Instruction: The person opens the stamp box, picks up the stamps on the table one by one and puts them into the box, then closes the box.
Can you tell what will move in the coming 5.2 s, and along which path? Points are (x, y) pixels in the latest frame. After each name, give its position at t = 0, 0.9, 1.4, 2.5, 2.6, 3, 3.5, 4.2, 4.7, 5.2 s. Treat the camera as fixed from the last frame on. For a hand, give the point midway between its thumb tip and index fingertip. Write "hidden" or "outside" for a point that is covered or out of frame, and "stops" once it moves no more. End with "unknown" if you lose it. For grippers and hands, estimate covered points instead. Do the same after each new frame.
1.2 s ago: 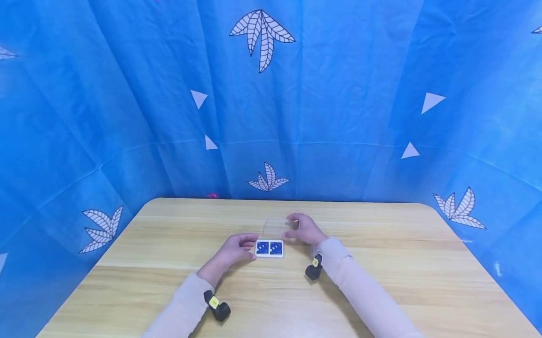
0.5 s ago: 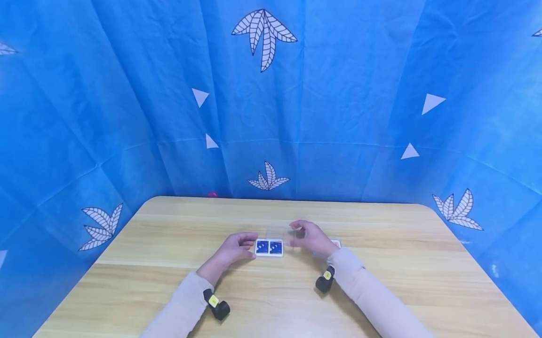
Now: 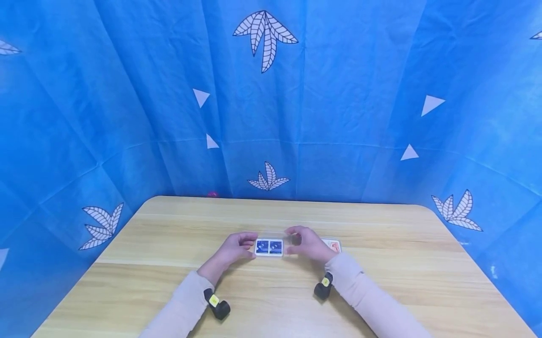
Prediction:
right hand: (281, 242) (273, 246) (273, 248) (272, 248) (272, 248) (273, 249) (272, 250) (272, 252) (273, 250) (276, 247)

